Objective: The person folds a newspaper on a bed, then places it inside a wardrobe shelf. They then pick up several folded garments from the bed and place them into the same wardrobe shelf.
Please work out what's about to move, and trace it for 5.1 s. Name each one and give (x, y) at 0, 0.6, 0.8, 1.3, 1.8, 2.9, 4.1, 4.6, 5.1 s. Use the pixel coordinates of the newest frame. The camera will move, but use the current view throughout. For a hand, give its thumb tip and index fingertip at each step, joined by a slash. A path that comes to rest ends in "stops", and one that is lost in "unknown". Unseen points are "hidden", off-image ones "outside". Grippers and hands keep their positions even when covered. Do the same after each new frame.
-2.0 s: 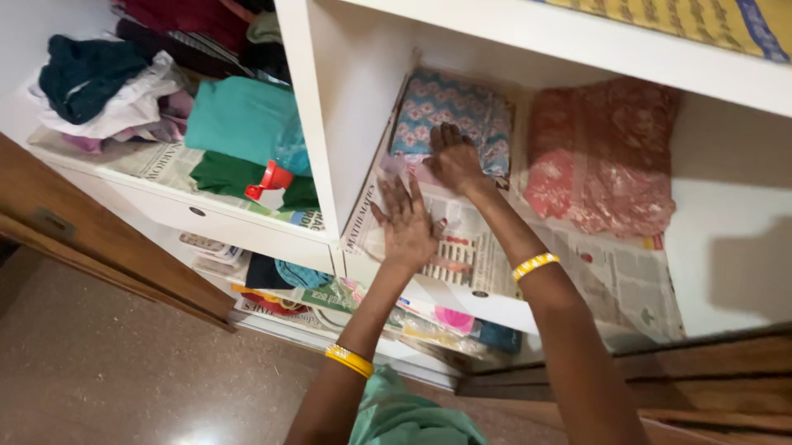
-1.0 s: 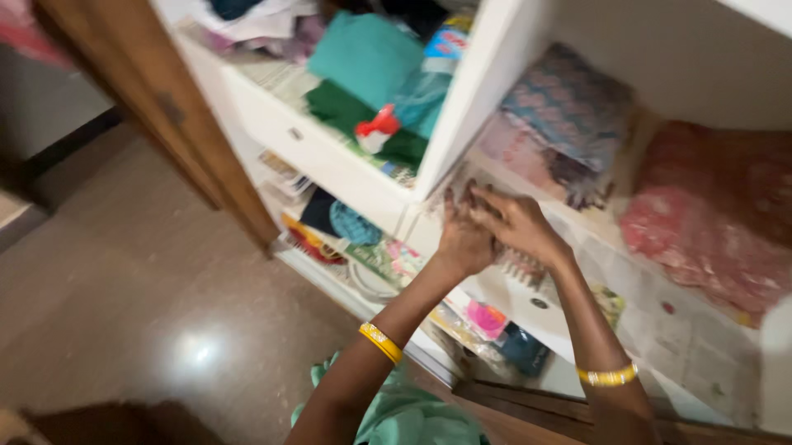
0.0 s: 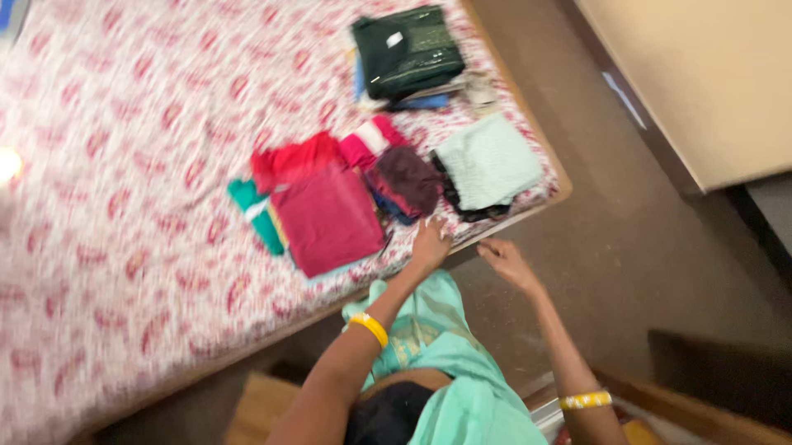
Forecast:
dark pink folded garment: (328, 220) (328, 220) (294, 194) (314, 205) (342, 174) (515, 284) outside outside outside
left hand: (449, 238)/(446, 221) (272, 212)/(262, 213) (255, 214)/(253, 215) (274, 217)/(260, 219) (337, 186)/(325, 171) (504, 245)/(526, 260) outside outside outside
right hand: (481, 250)/(481, 243) (344, 215)/(351, 219) (312, 218)/(317, 220) (301, 233)/(306, 234) (324, 175)/(326, 173) (533, 384)/(551, 356) outside outside outside

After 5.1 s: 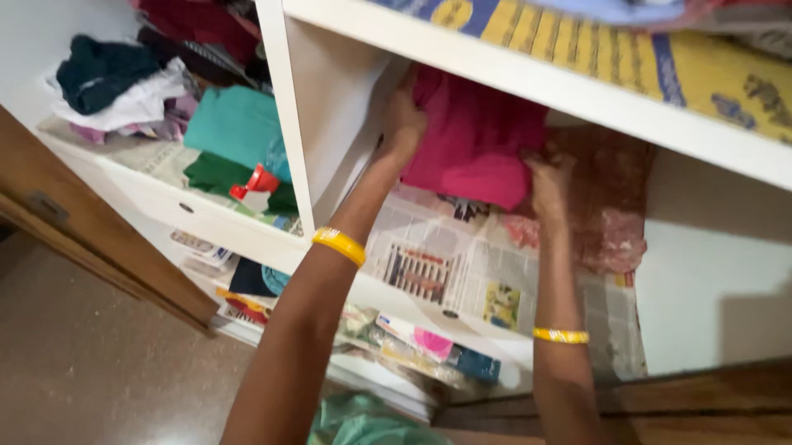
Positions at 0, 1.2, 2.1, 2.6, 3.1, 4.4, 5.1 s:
dark pink folded garment: (475, 138) (441, 132) hidden hidden hidden hidden hidden
left hand: (414, 108)/(414, 57) (420, 218)/(407, 186) outside outside outside outside outside
right hand: (524, 153)/(526, 141) (381, 127)/(386, 111) outside/(181, 438) outside outside outside outside

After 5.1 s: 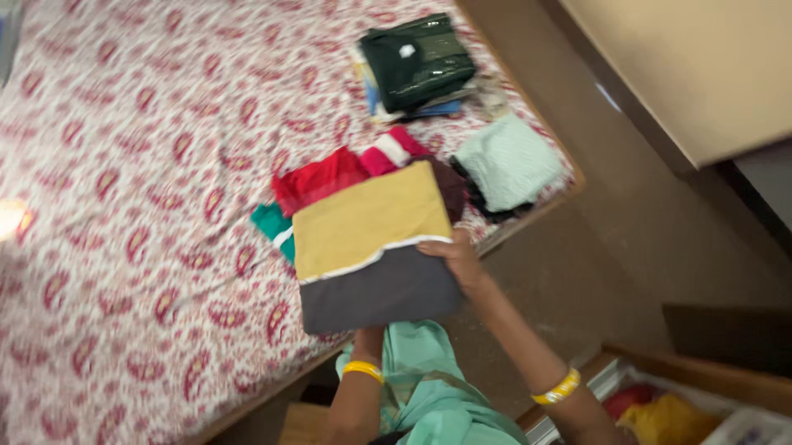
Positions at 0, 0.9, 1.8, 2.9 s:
yellow and grey folded garment: (375, 250) outside outside outside
left hand: (374, 263)/(391, 256) (647, 411)/(658, 432) outside outside
right hand: (422, 251)/(417, 241) outside outside outside

